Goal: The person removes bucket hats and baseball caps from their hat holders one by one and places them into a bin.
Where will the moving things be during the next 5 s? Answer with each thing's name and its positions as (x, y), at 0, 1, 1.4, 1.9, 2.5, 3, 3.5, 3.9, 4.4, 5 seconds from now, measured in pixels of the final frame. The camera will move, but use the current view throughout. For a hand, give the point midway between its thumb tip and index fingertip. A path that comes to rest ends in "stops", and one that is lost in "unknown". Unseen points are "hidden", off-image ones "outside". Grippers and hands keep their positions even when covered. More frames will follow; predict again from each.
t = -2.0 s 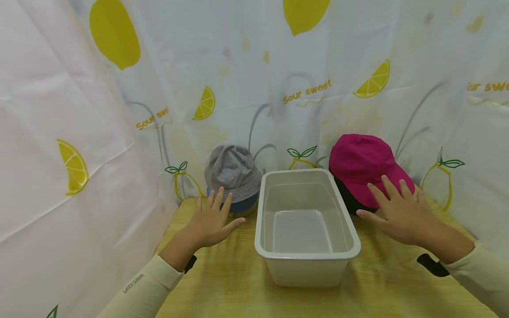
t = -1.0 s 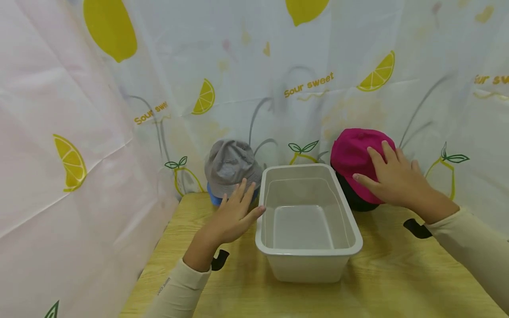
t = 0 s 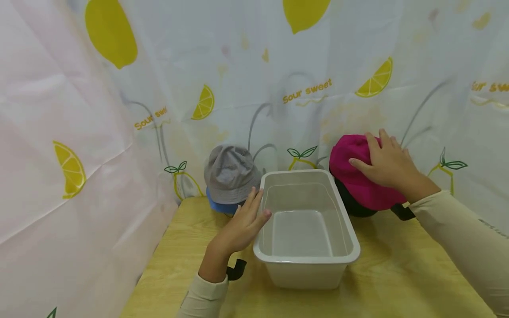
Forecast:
magenta baseball cap: (359, 172) (359, 172) (353, 175) (352, 175) (353, 171) (357, 155) (356, 145) (348, 143) (334, 148) (321, 160)
right hand: (356, 145) (355, 142) (353, 144) (354, 145) (363, 140) (373, 122) (376, 108) (370, 104) (358, 107) (338, 121)

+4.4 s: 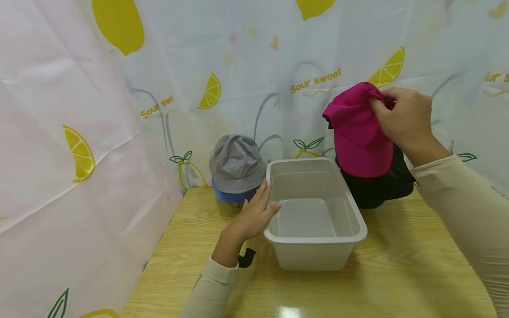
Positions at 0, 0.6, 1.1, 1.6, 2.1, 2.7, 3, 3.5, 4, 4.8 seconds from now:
magenta baseball cap: (359, 130) (340, 143) (326, 155) (317, 157) (310, 165) (309, 176) (310, 181) (309, 190) (308, 195) (307, 202)
right hand: (370, 97) (349, 111) (333, 122) (321, 125) (312, 132) (312, 146) (311, 152) (308, 162) (307, 167) (306, 178)

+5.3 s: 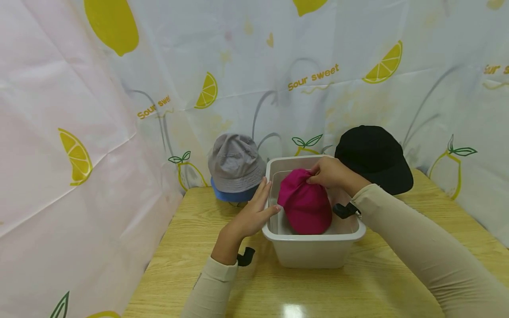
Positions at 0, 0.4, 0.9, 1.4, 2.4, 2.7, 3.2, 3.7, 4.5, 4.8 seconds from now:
right hand: (304, 180) (303, 184) (303, 185) (303, 184) (312, 166) (318, 159) (329, 143) (340, 138) (358, 133) (360, 135)

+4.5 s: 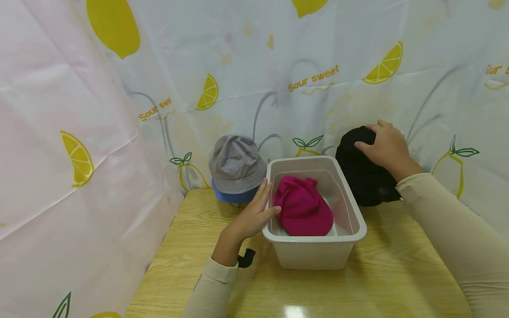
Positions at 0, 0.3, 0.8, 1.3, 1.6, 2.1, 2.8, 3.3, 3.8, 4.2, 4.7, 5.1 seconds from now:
black baseball cap: (364, 167) (364, 167) (364, 167) (365, 166) (364, 166) (363, 165) (363, 162) (362, 157) (362, 154) (364, 149) (361, 146) (357, 141)
right hand: (358, 134) (360, 135) (360, 136) (360, 138) (361, 138) (362, 137) (362, 133) (362, 127) (362, 122) (368, 117) (371, 112) (371, 106)

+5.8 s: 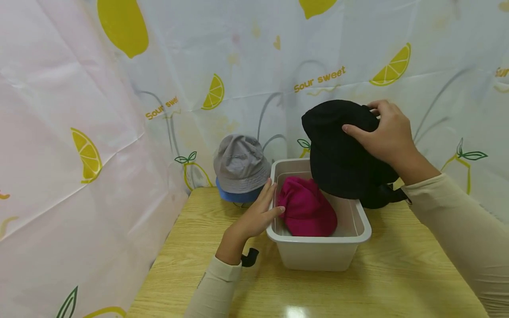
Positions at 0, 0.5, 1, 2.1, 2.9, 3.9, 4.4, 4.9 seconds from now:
black baseball cap: (340, 148) (324, 155) (314, 169) (310, 197) (308, 199) (307, 205) stops
right hand: (354, 115) (335, 121) (322, 137) (305, 171) (308, 175) (295, 184) (294, 191) (294, 197)

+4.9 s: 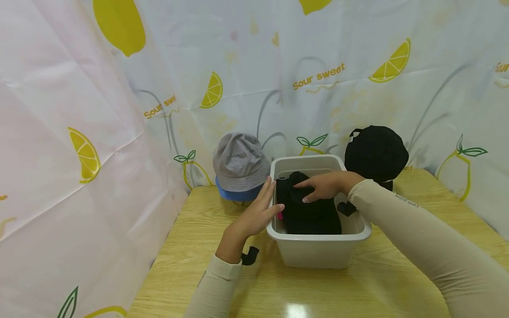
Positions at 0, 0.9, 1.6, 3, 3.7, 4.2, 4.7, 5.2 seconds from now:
right hand: (294, 195) (298, 192) (310, 175) (351, 136) (365, 134) (370, 135) (382, 139) (389, 143)

